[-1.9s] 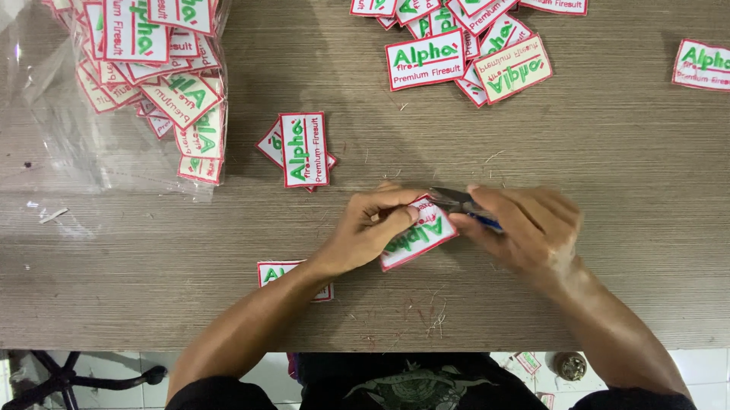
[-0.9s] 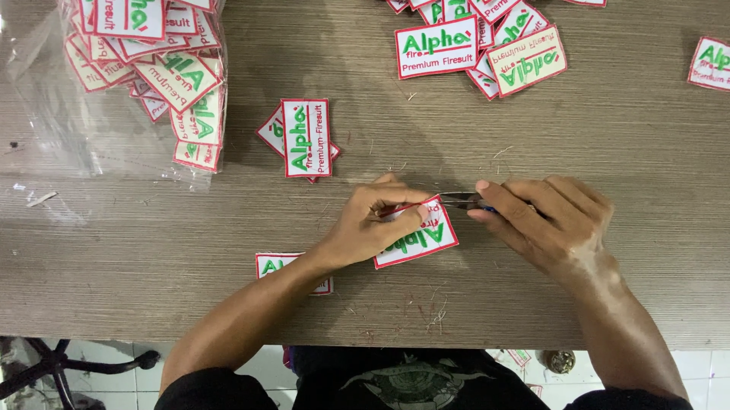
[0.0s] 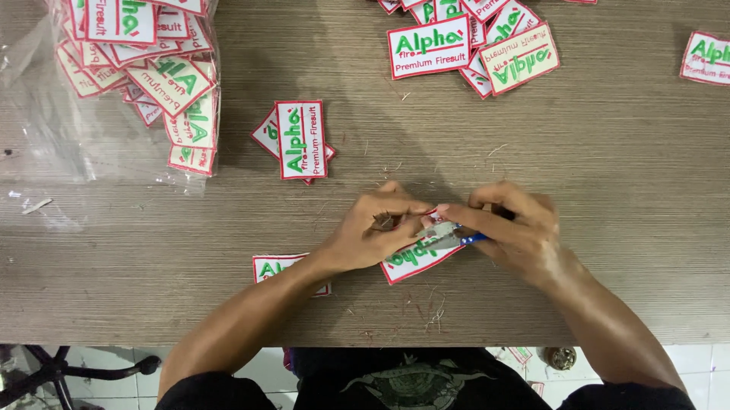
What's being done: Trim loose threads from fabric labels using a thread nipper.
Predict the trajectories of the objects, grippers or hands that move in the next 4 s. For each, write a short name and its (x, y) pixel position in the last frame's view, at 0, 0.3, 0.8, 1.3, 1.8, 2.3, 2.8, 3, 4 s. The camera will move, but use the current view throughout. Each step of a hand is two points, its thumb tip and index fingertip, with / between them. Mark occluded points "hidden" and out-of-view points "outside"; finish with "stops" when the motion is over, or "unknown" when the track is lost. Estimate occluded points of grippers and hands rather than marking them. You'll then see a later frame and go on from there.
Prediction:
white Alpha label with red border: (420, 247) (416, 246) (415, 231) (414, 235) (420, 230) (421, 218) (420, 213) (422, 182) (401, 197)
blue-handled thread nipper: (459, 238) (462, 266) (479, 205) (474, 207) (492, 204) (482, 211) (481, 204) (493, 184) (479, 191)
left hand: (427, 225)/(439, 214) (432, 218)/(440, 208) (423, 206)/(429, 191) (424, 212)/(431, 193) (426, 208)/(434, 191) (398, 167)/(407, 160) (416, 182)/(419, 165) (349, 225)/(428, 159) (428, 195)/(424, 196)
right hand: (457, 223)/(446, 210) (459, 252)/(446, 230) (465, 208)/(484, 191) (462, 205)/(477, 198) (460, 222)/(475, 191) (456, 209)/(456, 206) (461, 207)/(465, 203) (458, 187)/(459, 197) (461, 191)/(478, 179)

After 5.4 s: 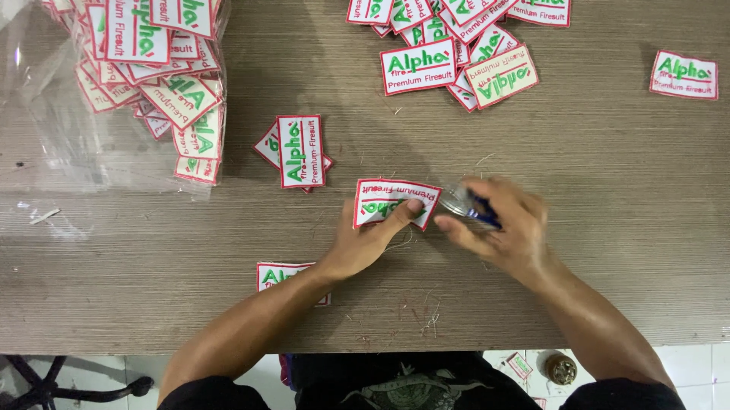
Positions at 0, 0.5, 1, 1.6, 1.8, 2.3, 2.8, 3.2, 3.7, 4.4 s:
white Alpha label with red border: (396, 205) (388, 197) (389, 191) (385, 193) (395, 196) (403, 214) (404, 213) (405, 219) (407, 222) (412, 221)
blue-handled thread nipper: (474, 207) (476, 224) (466, 200) (470, 204) (456, 206) (472, 197) (465, 202) (460, 206) (503, 209) (492, 195)
left hand: (428, 201)/(421, 217) (411, 197)/(408, 201) (411, 204)/(409, 192) (414, 199)/(406, 185) (417, 209)/(407, 173) (419, 206)/(416, 187) (415, 206)/(414, 188) (418, 218)/(420, 198) (419, 216)/(421, 201) (425, 215)/(429, 193)
right hand: (442, 216)/(463, 187) (449, 218)/(441, 215) (446, 206)/(467, 196) (449, 199)/(468, 205) (429, 211)/(435, 206) (459, 202)/(468, 189) (450, 201)/(470, 190) (449, 205)/(468, 191) (473, 216)/(490, 189) (469, 210)/(479, 178)

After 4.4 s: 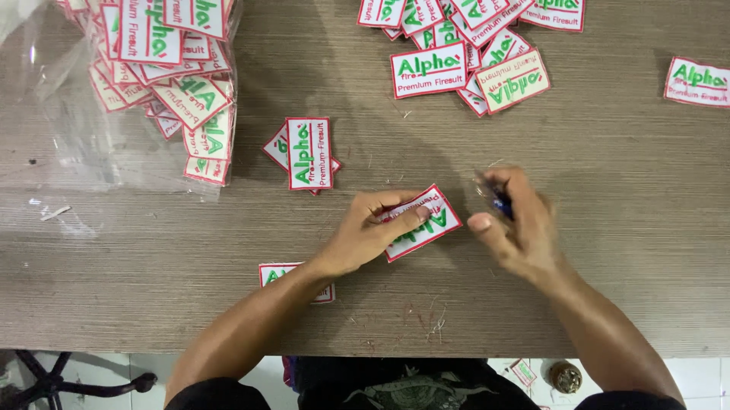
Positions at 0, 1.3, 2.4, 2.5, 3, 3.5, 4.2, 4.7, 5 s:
blue-handled thread nipper: (497, 198) (457, 225) (479, 206) (481, 206) (475, 207) (470, 211) (467, 214) (471, 223) (467, 228)
left hand: (431, 218)/(435, 196) (429, 213)/(435, 198) (418, 200)/(422, 192) (419, 199)/(424, 188) (420, 204)/(425, 191) (421, 208)/(425, 194) (420, 204)/(426, 195) (423, 213)/(429, 213) (422, 216)/(432, 220)
right hand: (474, 213)/(485, 182) (449, 206)/(445, 202) (456, 206)/(475, 203) (457, 205)/(483, 198) (455, 206)/(477, 201) (450, 211)/(476, 206) (451, 210)/(471, 211) (452, 223)/(475, 221) (451, 225)/(472, 221)

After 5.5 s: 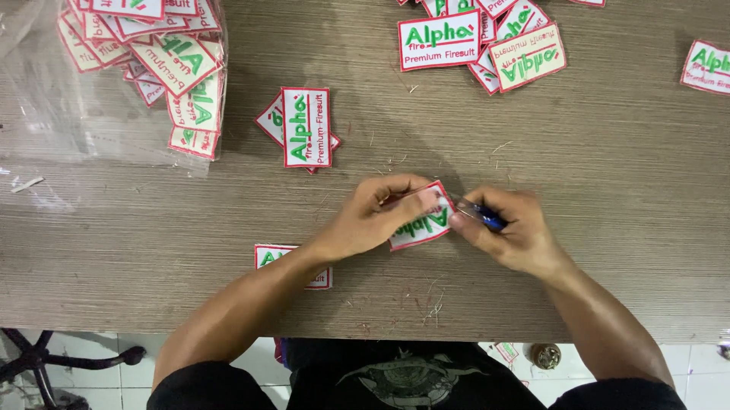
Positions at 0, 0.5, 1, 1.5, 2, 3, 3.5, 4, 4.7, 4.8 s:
white Alpha label with red border: (419, 216) (427, 180) (439, 198) (449, 179) (448, 202) (448, 216) (446, 219) (444, 226) stops
blue-handled thread nipper: (481, 214) (500, 186) (501, 184) (513, 171) (525, 205) (464, 228) (527, 192) (486, 205) stops
left hand: (435, 199)/(441, 205) (427, 194)/(418, 148) (408, 157)/(416, 148) (427, 179)/(427, 163) (418, 186)/(429, 171) (434, 205)/(427, 164) (425, 197)/(412, 158) (426, 201)/(414, 155) (431, 204)/(420, 159) (431, 204)/(422, 162)
right hand: (454, 220)/(459, 219) (476, 185)/(475, 190) (470, 180)/(470, 184) (480, 165)/(481, 169) (508, 215)/(540, 188) (462, 203)/(460, 199) (530, 211)/(520, 174) (469, 204)/(482, 197) (463, 216)/(485, 204) (466, 211)/(487, 207)

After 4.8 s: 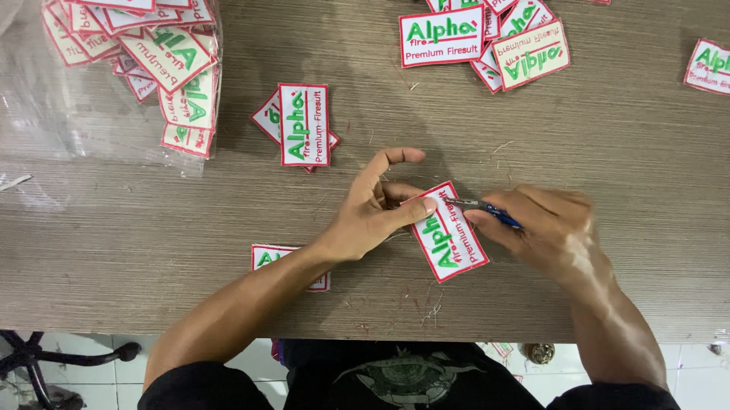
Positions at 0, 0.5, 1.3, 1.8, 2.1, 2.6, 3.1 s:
white Alpha label with red border: (446, 231) (446, 234) (448, 239) (454, 210) (442, 212) (443, 220) (441, 222)
blue-handled thread nipper: (486, 208) (482, 209) (500, 202) (520, 181) (489, 201) (514, 199) (506, 192)
left hand: (432, 203)/(423, 161) (436, 209)/(425, 166) (443, 211)/(451, 193) (426, 193)/(430, 180) (435, 189)/(439, 175) (437, 192)/(443, 185) (441, 202)/(443, 189)
right hand: (468, 210)/(488, 207) (460, 220)/(485, 203) (464, 204)/(463, 206) (480, 179)/(482, 184) (468, 205)/(489, 184) (476, 208)/(509, 179) (473, 188)/(473, 193)

